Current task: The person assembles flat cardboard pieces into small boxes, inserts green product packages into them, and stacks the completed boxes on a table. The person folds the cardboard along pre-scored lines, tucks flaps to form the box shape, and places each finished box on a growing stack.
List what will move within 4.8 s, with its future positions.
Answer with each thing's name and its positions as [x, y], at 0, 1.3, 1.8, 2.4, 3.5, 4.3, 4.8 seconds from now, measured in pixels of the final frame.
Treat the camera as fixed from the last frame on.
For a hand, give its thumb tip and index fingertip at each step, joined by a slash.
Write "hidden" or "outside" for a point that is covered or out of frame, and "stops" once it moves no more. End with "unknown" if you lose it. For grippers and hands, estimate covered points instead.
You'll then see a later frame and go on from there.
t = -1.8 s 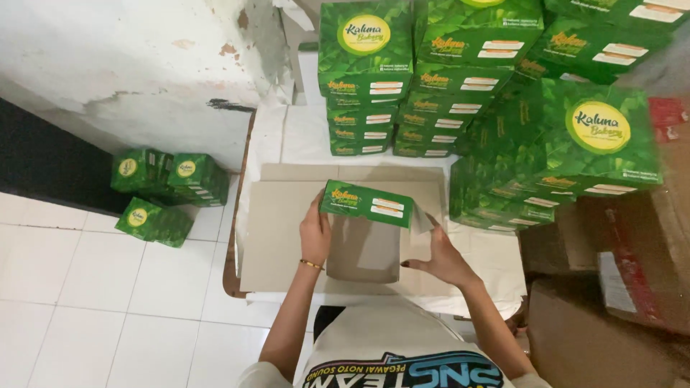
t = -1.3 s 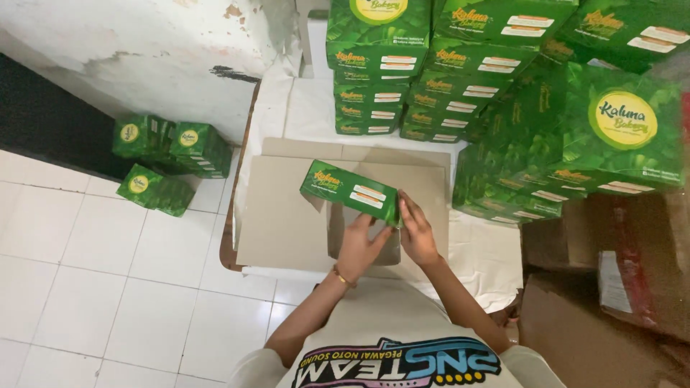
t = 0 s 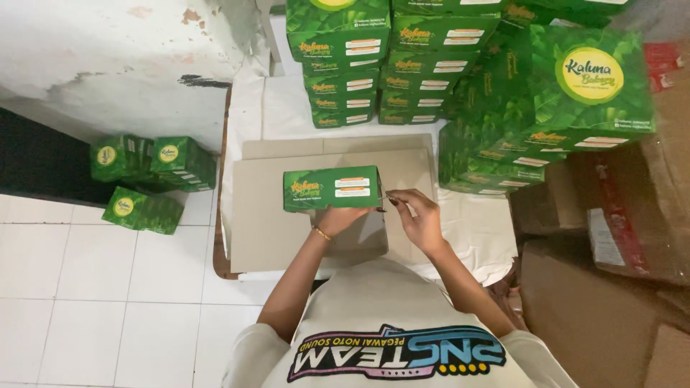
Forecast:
green Kaluna Bakery box: [336, 200] [356, 206] [353, 213] [354, 208] [280, 100] stops
flat cardboard box blank: [318, 216] [318, 216] [318, 216] [318, 216] [318, 216] [332, 194] [341, 191]
left hand: [370, 203]/[369, 199] [310, 211]/[315, 181] [331, 216]/[315, 203] [343, 227]/[321, 205] [262, 121]/[251, 118] [252, 198]/[234, 200] [247, 195]/[234, 190]
right hand: [395, 198]/[388, 195] [397, 185]/[383, 166] [387, 210]/[389, 192] [382, 224]/[391, 203] [391, 225]/[388, 213] [426, 215]/[440, 205] [427, 198]/[440, 195]

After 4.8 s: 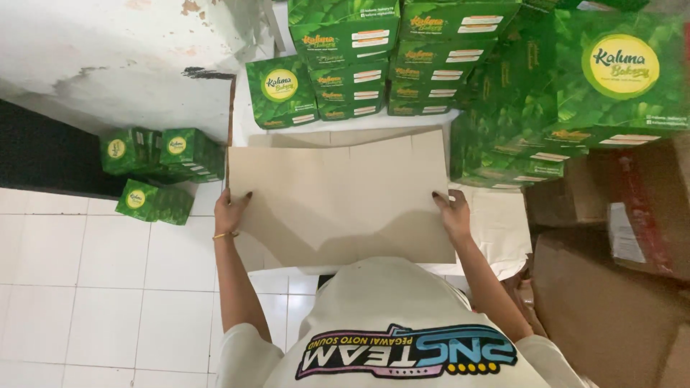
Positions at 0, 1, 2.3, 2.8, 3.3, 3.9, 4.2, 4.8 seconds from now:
flat cardboard box blank: [340, 203] [325, 178] [342, 209] [340, 203] [333, 209] [328, 209] stops
left hand: [251, 195]/[238, 190] [212, 240]/[194, 233] [304, 215]/[290, 196] [309, 220]/[284, 200] [309, 217]/[283, 198] [308, 218]/[287, 198] [318, 224]/[291, 201] [364, 228]/[359, 201]
right hand: [433, 195]/[446, 191] [451, 209]/[449, 203] [398, 193]/[408, 185] [393, 200]/[407, 170] [392, 196]/[409, 170] [400, 209]/[418, 183] [399, 207]/[417, 181] [454, 184]/[441, 180]

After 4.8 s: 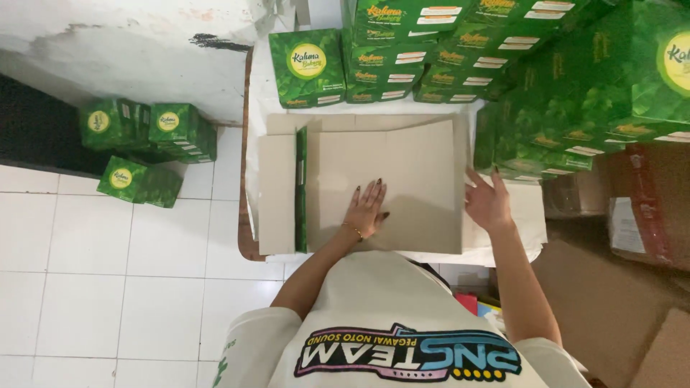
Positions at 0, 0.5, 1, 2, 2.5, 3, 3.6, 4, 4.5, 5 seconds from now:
flat cardboard box blank: [379, 190] [339, 187] [339, 193] [344, 197] [342, 194] [350, 196] [358, 192] [348, 189] [330, 188] [332, 195]
left hand: [388, 214]/[385, 186] [378, 205]/[371, 188] [318, 210]/[319, 208] [320, 220]/[308, 215] [320, 216]/[308, 210] [328, 212]/[326, 210] [388, 205]/[384, 196] [367, 191]/[370, 180] [347, 181]/[338, 178] [338, 197]/[325, 177]
right hand: [490, 173]/[472, 168] [357, 188]/[368, 164] [354, 180]/[368, 156] [350, 180]/[361, 147] [357, 166]/[361, 146] [365, 182]/[382, 161] [426, 181]/[429, 180] [393, 177]/[407, 161] [371, 186]/[379, 170] [362, 199]/[373, 173]

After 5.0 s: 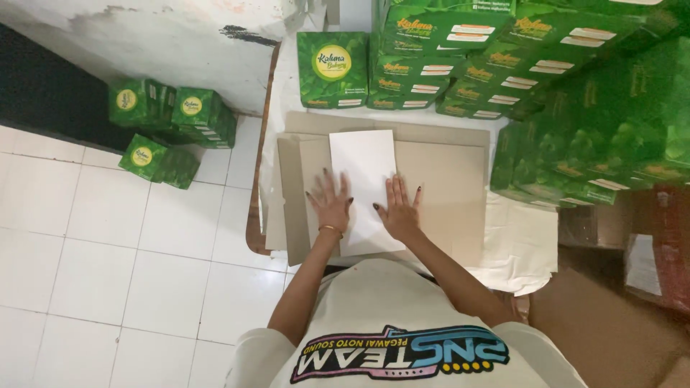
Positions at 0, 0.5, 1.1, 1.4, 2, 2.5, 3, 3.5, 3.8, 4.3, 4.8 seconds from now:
flat cardboard box blank: [345, 196] [346, 197] [349, 196] [348, 200] [370, 192] [339, 191] [337, 186] [343, 186] [346, 192] [346, 197] [376, 182]
left hand: [350, 199]/[339, 177] [348, 203]/[349, 179] [351, 204]/[349, 178] [351, 201]/[337, 181] [373, 202]/[374, 183] [365, 220]/[365, 199] [359, 257]/[343, 240] [345, 236]/[337, 228] [347, 244]/[342, 237] [344, 246]/[342, 240] [385, 248]/[393, 222]
right hand: [375, 204]/[388, 179] [363, 180]/[374, 153] [360, 191]/[371, 152] [363, 184]/[372, 151] [436, 180]/[426, 177] [333, 196]/[368, 174] [328, 197]/[360, 187] [368, 169]/[367, 158] [364, 170]/[371, 150] [367, 162]/[371, 152] [455, 143]/[442, 143]

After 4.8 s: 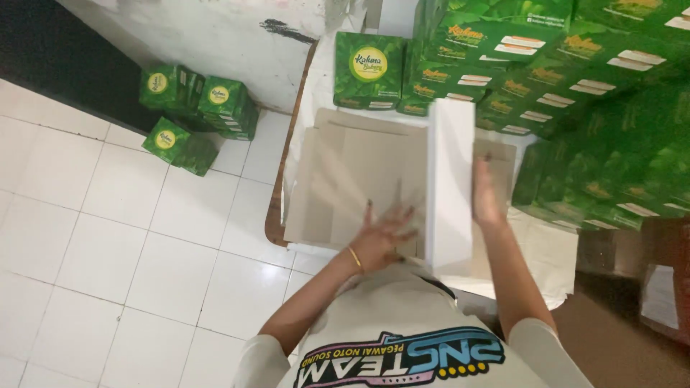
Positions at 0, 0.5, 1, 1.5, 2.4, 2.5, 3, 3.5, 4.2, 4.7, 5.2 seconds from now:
flat cardboard box blank: [394, 189] [412, 195] [421, 195] [424, 207] [432, 216] [433, 220] [427, 228] [426, 228] [426, 230] [422, 226] [411, 224]
left hand: [396, 256]/[406, 231] [353, 189]/[336, 172] [369, 184]/[346, 164] [341, 170]/[340, 164] [348, 170]/[339, 169] [348, 174]/[343, 170] [346, 177]/[339, 176] [388, 200]/[378, 176] [394, 229]/[382, 186] [396, 220]/[382, 180] [424, 220]/[426, 194]
right hand: [479, 159]/[465, 157] [470, 200]/[507, 178] [477, 209]/[505, 186] [417, 175]/[421, 152] [359, 194]/[353, 183] [368, 183]/[365, 169] [392, 201]/[381, 182] [388, 208]/[384, 192] [431, 182]/[433, 158] [421, 195]/[431, 192] [443, 190]/[436, 177]

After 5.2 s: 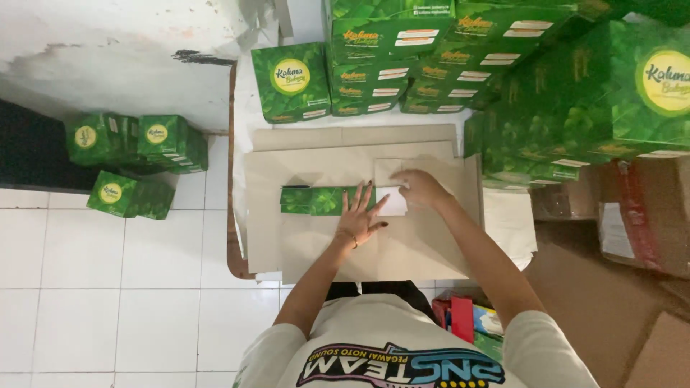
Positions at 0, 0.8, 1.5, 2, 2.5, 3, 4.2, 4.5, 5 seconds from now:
flat cardboard box blank: [379, 228] [374, 225] [347, 227] [344, 232] [348, 228] [349, 229] [347, 230] [346, 225] [354, 218]
left hand: [390, 222]/[387, 196] [378, 218]/[379, 194] [341, 208]/[339, 189] [365, 204]/[352, 182] [377, 216]/[366, 185] [381, 218]/[365, 189] [377, 220]/[366, 189] [311, 225]/[308, 217] [254, 239]/[242, 243]
right hand: [402, 189]/[393, 177] [398, 196]/[389, 186] [383, 179]/[375, 171] [385, 212]/[370, 196] [389, 213]/[376, 191] [431, 159]/[427, 157] [416, 215]/[413, 181] [411, 208]/[400, 176] [353, 229]/[338, 204]

